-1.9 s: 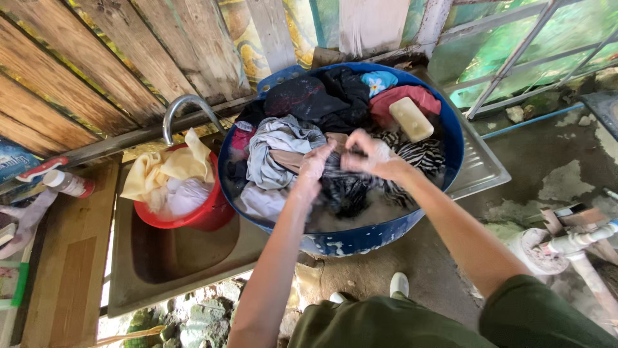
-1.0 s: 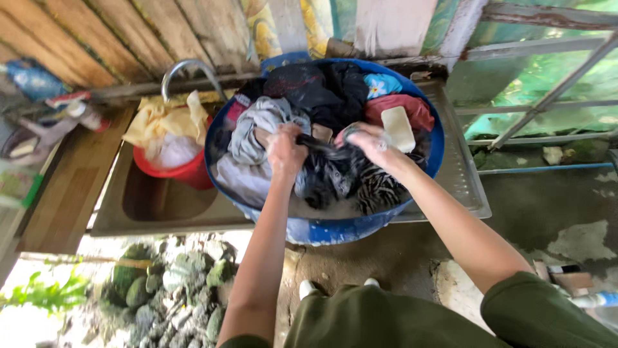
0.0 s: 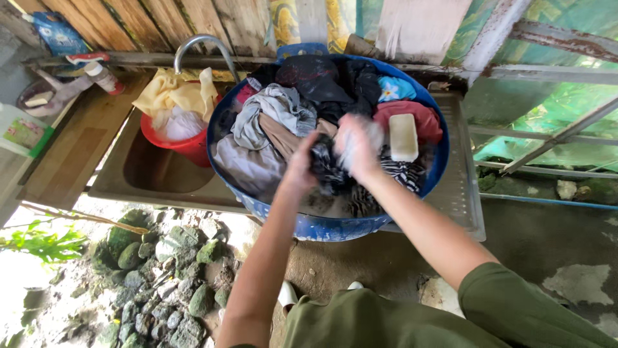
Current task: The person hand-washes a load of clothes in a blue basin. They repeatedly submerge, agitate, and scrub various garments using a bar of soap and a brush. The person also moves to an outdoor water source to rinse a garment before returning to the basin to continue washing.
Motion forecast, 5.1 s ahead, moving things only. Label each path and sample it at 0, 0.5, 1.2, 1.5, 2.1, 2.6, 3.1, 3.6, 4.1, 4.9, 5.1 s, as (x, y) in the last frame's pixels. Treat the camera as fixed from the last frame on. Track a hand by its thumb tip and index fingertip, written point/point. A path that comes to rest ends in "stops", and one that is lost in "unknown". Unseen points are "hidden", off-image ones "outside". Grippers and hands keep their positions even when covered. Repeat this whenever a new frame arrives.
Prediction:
black patterned garment: (328, 162) (317, 167) (318, 174) (338, 127) (324, 184) (323, 201) (330, 144) (344, 146) (339, 146) (317, 131) (315, 145)
white bar of soap: (403, 137) (403, 137) (403, 137) (403, 137) (403, 137) (403, 137) (404, 127) (276, 121) (275, 136) (381, 129) (381, 129)
left hand: (314, 133)/(333, 142) (314, 189)/(301, 174) (320, 154)/(324, 155) (296, 128)/(316, 131) (306, 190)/(301, 183) (318, 192)/(316, 185) (299, 152)/(288, 145) (273, 137)/(271, 125) (279, 146)/(280, 142) (274, 109)/(287, 113) (305, 133)/(322, 133)
right hand: (352, 117)/(347, 131) (322, 145)/(321, 140) (318, 162)/(323, 160) (374, 101)/(372, 94) (346, 168)/(346, 149) (331, 198)/(328, 189) (387, 140)/(395, 114) (288, 142)/(286, 109) (306, 152)/(293, 121) (351, 148)/(355, 127) (312, 138)/(330, 132)

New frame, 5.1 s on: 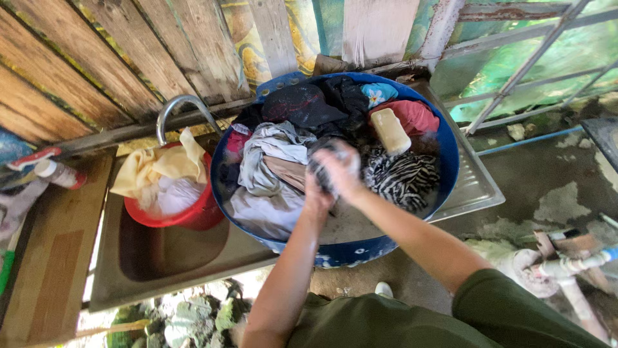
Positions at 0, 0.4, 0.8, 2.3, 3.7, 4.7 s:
black patterned garment: (326, 164) (334, 205) (332, 226) (338, 210) (348, 206) (339, 190)
left hand: (313, 156)/(328, 151) (322, 207)/(315, 205) (333, 227)/(326, 224) (317, 214)/(316, 210) (341, 196)/(335, 186) (313, 176)/(326, 170)
right hand: (323, 159)/(336, 148) (339, 196)/(339, 188) (348, 220)/(344, 219) (357, 209)/(344, 196) (350, 189)/(339, 163) (329, 174)/(333, 171)

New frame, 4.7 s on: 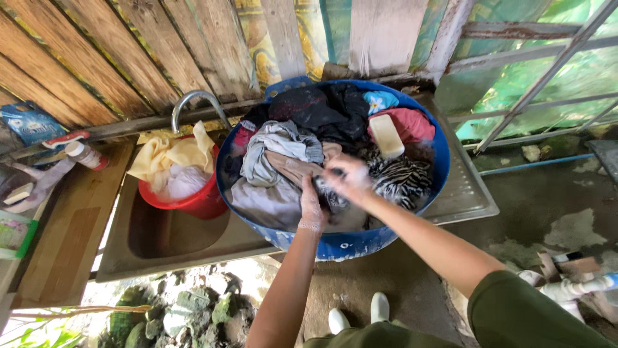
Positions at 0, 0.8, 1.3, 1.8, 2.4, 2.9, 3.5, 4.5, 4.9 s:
black patterned garment: (333, 191) (335, 216) (332, 200) (326, 209) hidden hidden (335, 187) (363, 140) (356, 166)
left hand: (312, 178)/(325, 173) (329, 213)/(326, 212) (312, 180)/(322, 182) (303, 182)/(311, 186) (332, 227)/(327, 217) (324, 209)/(321, 210) (326, 181)/(305, 152) (338, 173)/(336, 172) (346, 157)/(343, 153)
right hand: (322, 173)/(327, 171) (350, 216)/(355, 214) (325, 189)/(328, 183) (316, 199)/(323, 189) (342, 226)/(337, 216) (345, 224)/(340, 212) (326, 174)/(335, 168) (380, 87)/(376, 90) (347, 145)/(351, 142)

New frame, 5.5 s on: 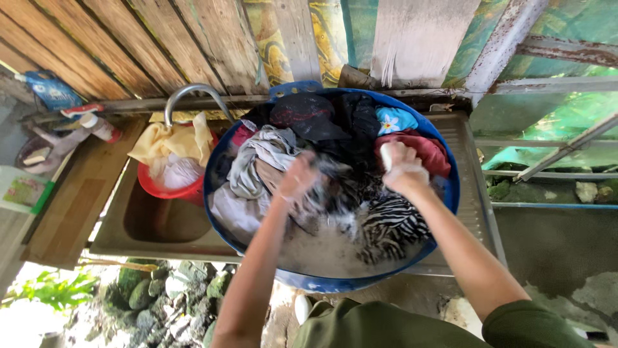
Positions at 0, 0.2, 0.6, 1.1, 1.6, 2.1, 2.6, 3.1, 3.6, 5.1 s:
black patterned garment: (330, 189) (315, 173) (308, 175) (321, 175) (314, 183) (337, 215) (335, 195) (333, 174) (328, 224) (332, 214)
white bar of soap: (392, 158) (335, 136) (336, 156) (374, 158) (403, 166) stops
left hand: (316, 170)/(309, 155) (287, 173)/(274, 148) (280, 194)/(275, 186) (283, 198)/(278, 181) (284, 179)/(298, 168) (326, 220)/(335, 213) (331, 241)/(332, 237) (318, 175)/(327, 168) (321, 227)/(317, 226) (335, 205)/(325, 186)
right hand: (388, 172)/(386, 146) (331, 155)/(344, 117) (330, 174)/(340, 144) (362, 171)/(374, 142) (351, 185)/(350, 168) (350, 201)/(354, 188) (348, 251)/(349, 238) (340, 163)/(339, 155) (350, 235)/(343, 228) (348, 186)/(347, 174)

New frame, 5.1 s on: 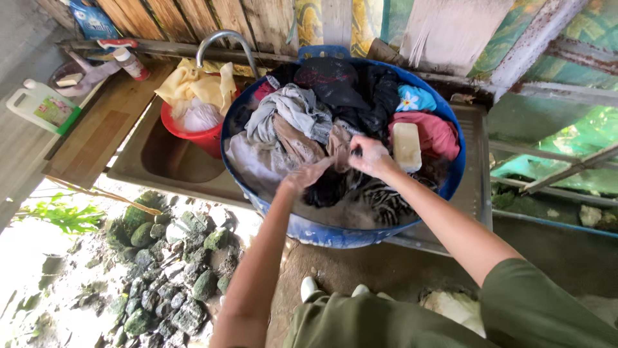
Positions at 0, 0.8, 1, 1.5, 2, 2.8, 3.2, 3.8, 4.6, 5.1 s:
black patterned garment: (330, 184) (318, 169) (330, 168) (324, 190) (332, 177) (349, 150) (355, 159) (346, 165) outside outside
left hand: (334, 176)/(328, 159) (322, 139)/(336, 137) (322, 143)/(336, 140) (325, 182)/(330, 176) (315, 211)/(315, 200) (336, 162)/(336, 138) (334, 140)/(347, 136) (350, 158)/(346, 158) outside outside
right hand: (349, 158)/(351, 147) (306, 166)/(316, 168) (331, 143)/(339, 148) (343, 161)/(344, 154) (329, 209)/(321, 203) (374, 127)/(356, 131) (335, 159)/(344, 154) (348, 147)/(337, 150) outside outside

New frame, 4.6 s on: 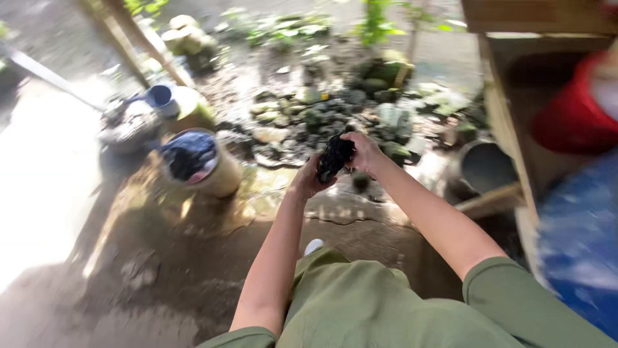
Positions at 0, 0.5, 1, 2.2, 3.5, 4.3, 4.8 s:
black patterned garment: (335, 157) (199, 157) (206, 188) hidden hidden hidden hidden
left hand: (321, 152)/(331, 160) (181, 179)/(194, 178) (334, 159)/(338, 154) outside outside outside outside
right hand: (343, 135)/(342, 138) (234, 155)/(244, 139) (356, 156)/(354, 142) (598, 315)/outside outside outside outside

